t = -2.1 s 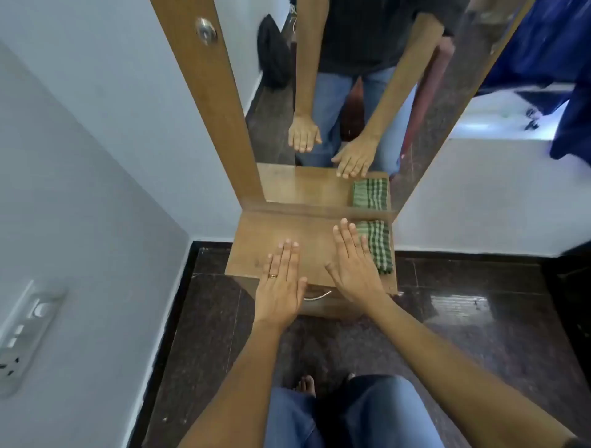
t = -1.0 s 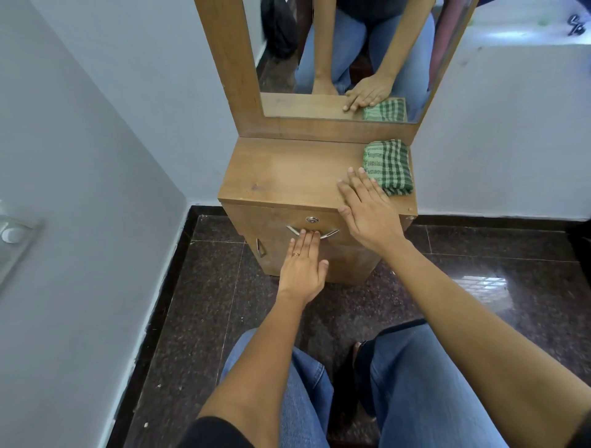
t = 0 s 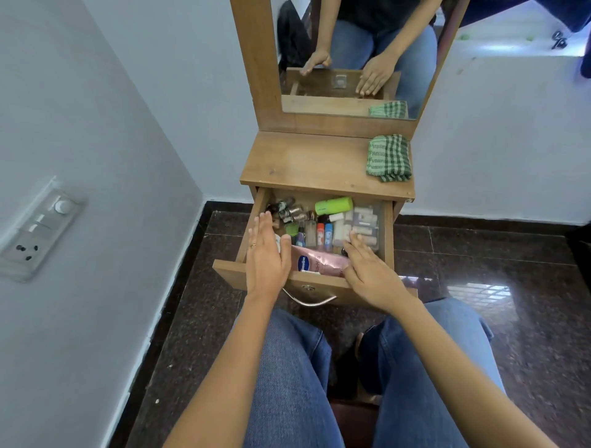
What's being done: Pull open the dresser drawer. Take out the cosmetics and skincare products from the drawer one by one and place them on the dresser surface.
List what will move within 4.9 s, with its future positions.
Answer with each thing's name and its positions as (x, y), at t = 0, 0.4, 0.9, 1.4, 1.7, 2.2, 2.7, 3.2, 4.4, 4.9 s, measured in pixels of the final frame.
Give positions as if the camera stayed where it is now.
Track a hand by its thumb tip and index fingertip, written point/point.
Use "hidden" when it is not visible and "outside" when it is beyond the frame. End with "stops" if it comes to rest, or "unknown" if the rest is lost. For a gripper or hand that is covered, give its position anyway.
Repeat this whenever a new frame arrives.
lime green cylindrical bottle: (333, 206) (333, 206) (333, 206) (330, 217) (326, 214) (323, 210) (315, 187) (305, 140) (285, 121) (286, 122)
grey nail polish with silver and black cap: (285, 203) (285, 203) (285, 203) (285, 203) (283, 209) (275, 196) (267, 182) (264, 140) (266, 124) (267, 126)
left hand: (283, 233)/(266, 212) (289, 247)/(270, 223) (292, 254)/(272, 228) (280, 230)/(271, 209) (281, 223)/(275, 215) (282, 214)/(280, 210) (275, 184)/(267, 187) (270, 150)/(263, 137) (272, 133)/(261, 128) (255, 159)/(241, 152)
right hand: (345, 261)/(343, 236) (344, 282)/(341, 255) (343, 274)/(345, 245) (335, 225)/(350, 216) (330, 221)/(345, 211) (319, 221)/(333, 209) (309, 198)/(320, 184) (302, 150)/(309, 135) (284, 140)/(294, 132) (297, 168)/(297, 160)

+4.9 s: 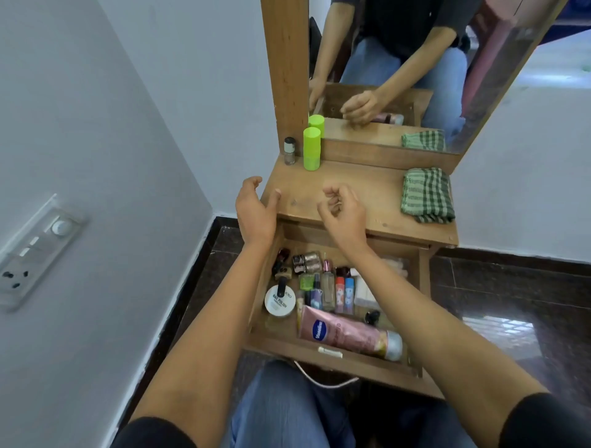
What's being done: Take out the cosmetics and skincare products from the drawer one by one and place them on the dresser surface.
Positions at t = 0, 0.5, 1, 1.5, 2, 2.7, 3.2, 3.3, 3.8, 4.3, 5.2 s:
dark red nail polish with black cap: (281, 260) (281, 260) hidden hidden hidden hidden (269, 203) (275, 188) (292, 167) (295, 158) (298, 156)
glitter nail polish with patterned cap: (306, 259) (306, 259) (306, 259) (313, 258) (329, 249) (337, 241) (342, 191) (338, 184) (331, 162) (330, 156) (327, 156)
left hand: (276, 189)/(261, 180) (285, 267)/(280, 252) (281, 268)/(284, 253) (278, 267)/(282, 257) (278, 268)/(279, 260) (283, 252)/(291, 243) (261, 196)/(250, 191) (269, 183)/(259, 175) (294, 175)/(289, 160) (297, 169)/(288, 160) (296, 167)/(293, 162)
right hand: (323, 202)/(324, 194) (324, 266)/(316, 253) (314, 259)/(308, 249) (324, 262)/(324, 249) (330, 256)/(331, 248) (334, 248)/(335, 235) (337, 198)/(345, 190) (335, 191)/(341, 184) (332, 172)/(335, 161) (328, 167)/(335, 162) (333, 167)/(338, 163)

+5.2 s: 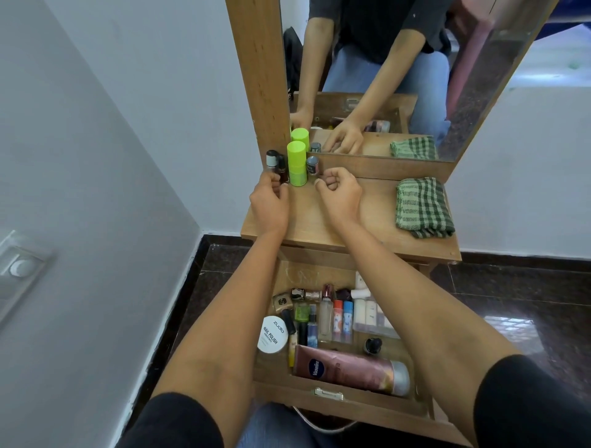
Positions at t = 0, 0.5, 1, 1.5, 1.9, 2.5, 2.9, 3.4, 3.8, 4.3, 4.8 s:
glitter nail polish with patterned cap: (306, 295) (306, 295) (305, 296) (306, 286) (315, 279) (338, 213) (327, 189) (328, 171) stops
beige square nail polish with black cap: (284, 306) (284, 306) hidden hidden hidden (278, 230) (283, 195) (288, 182) stops
left hand: (281, 184)/(278, 178) (277, 266)/(275, 258) (275, 310)/(288, 294) (275, 308)/(289, 294) (280, 310)/(288, 286) (281, 236)/(274, 228) (283, 197)/(275, 189) (283, 193)/(277, 182) (284, 190)/(280, 183) (277, 195)/(272, 190) (287, 282)/(291, 278)
right hand: (321, 181)/(325, 176) (315, 274)/(310, 266) (319, 295)/(316, 283) (317, 293)/(315, 280) (315, 295)/(316, 280) (328, 228)/(339, 211) (324, 203)/(327, 188) (327, 184)/(331, 173) (324, 181)/(328, 174) (332, 186)/(339, 176) (330, 295)/(323, 291)

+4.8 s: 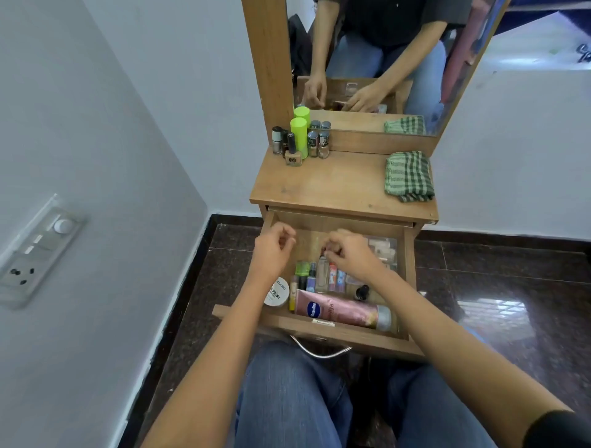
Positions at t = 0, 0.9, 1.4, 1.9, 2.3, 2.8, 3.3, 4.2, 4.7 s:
green nail polish with black cap: (303, 271) (303, 272) (302, 277) (294, 221) (288, 176) (277, 158) (279, 154) stops
small blue spray bottle: (311, 279) (315, 274) (332, 239) (345, 196) (332, 181) (315, 157) (309, 147) stops
left hand: (290, 239)/(294, 236) (289, 267)/(308, 252) (292, 272)/(312, 258) (294, 226)/(296, 214) (289, 178)/(282, 169) (269, 164)/(270, 152) (271, 161)/(271, 148) stops
right hand: (327, 251)/(321, 247) (312, 288)/(315, 272) (330, 241)/(335, 230) (342, 195)/(350, 185) (329, 186)/(334, 172) (317, 167)/(317, 153) (309, 160)/(313, 151) stops

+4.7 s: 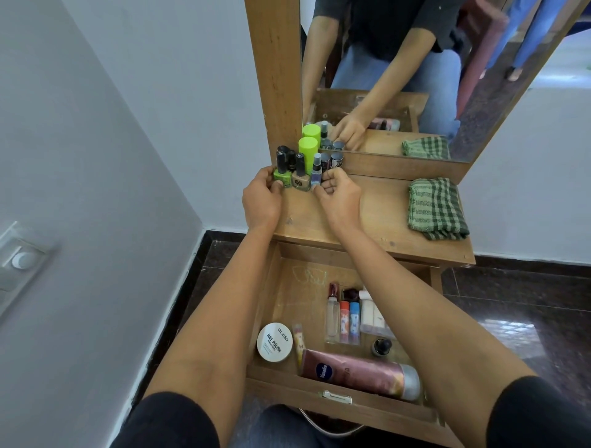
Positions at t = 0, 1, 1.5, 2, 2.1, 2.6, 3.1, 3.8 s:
round white jar: (274, 342) (274, 342) (272, 342) (292, 293) (295, 279) (280, 211) (279, 198) (278, 195)
left hand: (275, 181)/(273, 166) (257, 285)/(252, 273) (252, 295)/(249, 283) (270, 275)/(271, 292) (280, 267)/(281, 283) (267, 208)/(266, 221) (285, 209)/(265, 202) (313, 277)/(301, 270)
right hand: (315, 185)/(321, 179) (284, 345)/(288, 312) (286, 339)/(280, 323) (288, 322)/(294, 275) (291, 307)/(296, 260) (329, 253)/(329, 232) (339, 257)/(329, 239) (344, 321)/(350, 283)

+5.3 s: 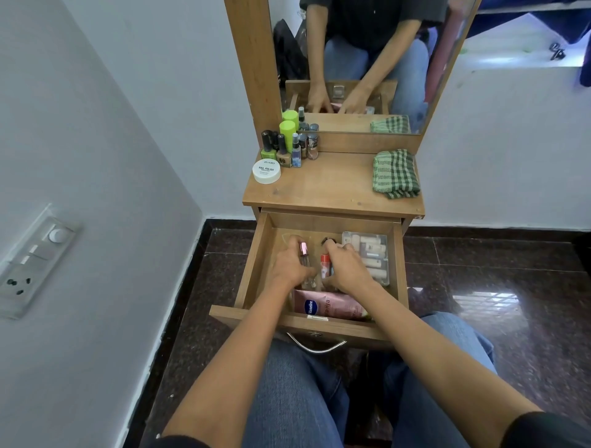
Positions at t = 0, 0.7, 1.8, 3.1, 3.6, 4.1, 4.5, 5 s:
clear perfume bottle with pink cap: (306, 261) (288, 187) (288, 156) stops
red lip balm tube: (325, 266) (325, 193) (306, 151) stops
dark nail polish with white cap: (329, 241) (329, 241) (329, 241) (329, 241) (335, 246) (331, 237) (341, 190) (334, 187)
left hand: (315, 272)/(304, 245) (295, 193)/(283, 164) (292, 169)/(279, 154) (293, 201)/(282, 187) (303, 254)/(297, 243) (312, 264)/(310, 254) (325, 273)/(339, 263) (322, 272)/(330, 270)
right hand: (323, 281)/(324, 252) (320, 192)/(328, 190) (307, 164)/(309, 157) (317, 192)/(319, 186) (342, 255)/(343, 243) (329, 234)/(332, 231) (339, 185)/(345, 189) (331, 189)/(338, 188)

